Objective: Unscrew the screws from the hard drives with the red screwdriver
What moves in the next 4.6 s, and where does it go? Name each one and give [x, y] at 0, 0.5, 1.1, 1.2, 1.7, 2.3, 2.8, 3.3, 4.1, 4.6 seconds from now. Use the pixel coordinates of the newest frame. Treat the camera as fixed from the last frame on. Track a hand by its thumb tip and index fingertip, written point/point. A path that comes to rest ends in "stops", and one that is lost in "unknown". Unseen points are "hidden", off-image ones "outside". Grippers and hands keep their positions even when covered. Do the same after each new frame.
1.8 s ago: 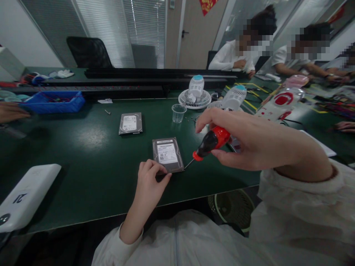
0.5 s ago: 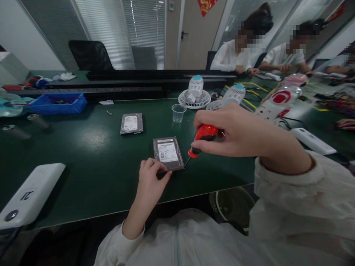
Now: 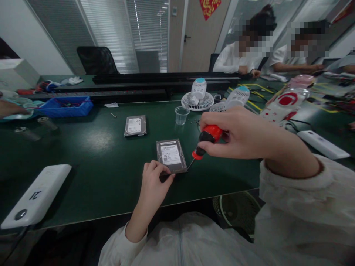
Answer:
right hand: [199, 145]/[208, 138] [191, 145]/[199, 138] [207, 145]/[199, 139] [199, 145]/[199, 139] [199, 145]/[197, 138] [195, 145]/[201, 136] [200, 147]/[206, 139] [193, 141]/[196, 131] [201, 146]/[200, 136] [198, 147]/[200, 138]

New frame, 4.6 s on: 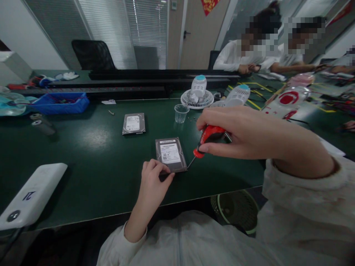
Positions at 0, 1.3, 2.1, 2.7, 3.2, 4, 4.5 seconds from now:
right hand: [201, 147]/[204, 137] [199, 144]/[207, 136] [208, 145]/[198, 133] [205, 142]/[192, 127] [202, 143]/[189, 129] [198, 142]/[198, 133] [198, 141]/[196, 131]

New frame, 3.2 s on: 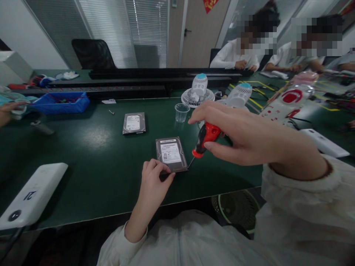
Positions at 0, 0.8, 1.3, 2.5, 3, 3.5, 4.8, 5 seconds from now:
right hand: [203, 143]/[190, 129] [199, 142]/[199, 133] [199, 141]/[197, 131] [196, 137]/[200, 129] [198, 143]/[202, 131] [201, 140]/[196, 128] [201, 140]/[199, 127] [208, 142]/[198, 127]

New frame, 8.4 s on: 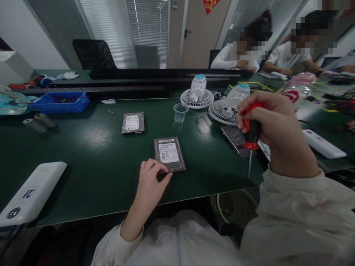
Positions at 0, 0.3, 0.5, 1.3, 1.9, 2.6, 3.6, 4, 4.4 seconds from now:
red and black screwdriver: [252, 137] [225, 141] [207, 143] [189, 145] stops
left hand: [166, 172]/[167, 173] [166, 172]/[166, 172] [165, 171]/[165, 173] [165, 170]/[165, 172] [165, 170]/[164, 170] [157, 173]/[157, 166] [151, 174]/[156, 173] stops
right hand: [242, 117]/[242, 112] [205, 123]/[205, 122] [189, 129]/[191, 128] [186, 121]/[190, 120] [184, 119]/[186, 115] [173, 157]/[171, 159] [154, 171]/[154, 173] stops

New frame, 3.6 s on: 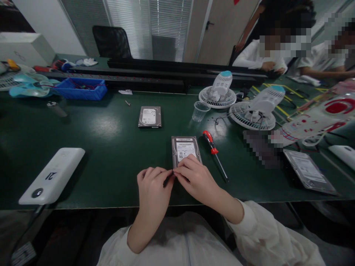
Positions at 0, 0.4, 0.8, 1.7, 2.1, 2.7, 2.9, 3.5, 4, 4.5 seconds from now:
right hand: [174, 171]/[173, 173] [175, 173]/[173, 176] [176, 171]/[174, 176] [176, 174]/[175, 178] [175, 172]/[175, 179] [175, 172]/[175, 178] [175, 173]/[175, 178] [175, 173]/[174, 176] [185, 176]/[183, 178] [209, 135]/[216, 127]

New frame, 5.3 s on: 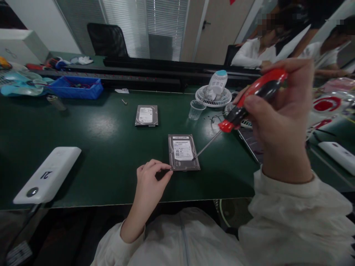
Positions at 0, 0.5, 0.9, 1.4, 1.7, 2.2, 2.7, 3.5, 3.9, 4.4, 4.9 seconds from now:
red and black screwdriver: [244, 109] [199, 138] [197, 139] [194, 140] [191, 142] [196, 142] [196, 140] [198, 137] [197, 138] [198, 140] [199, 141]
right hand: [240, 96]/[259, 79] [194, 139]/[204, 111] [193, 140]/[203, 112] [189, 149]/[198, 115] [187, 150]/[191, 123] [185, 144]/[193, 131] [179, 139]/[175, 119] [183, 135]/[176, 117] [186, 133]/[178, 118] [188, 133]/[188, 123] [196, 138]/[182, 127]

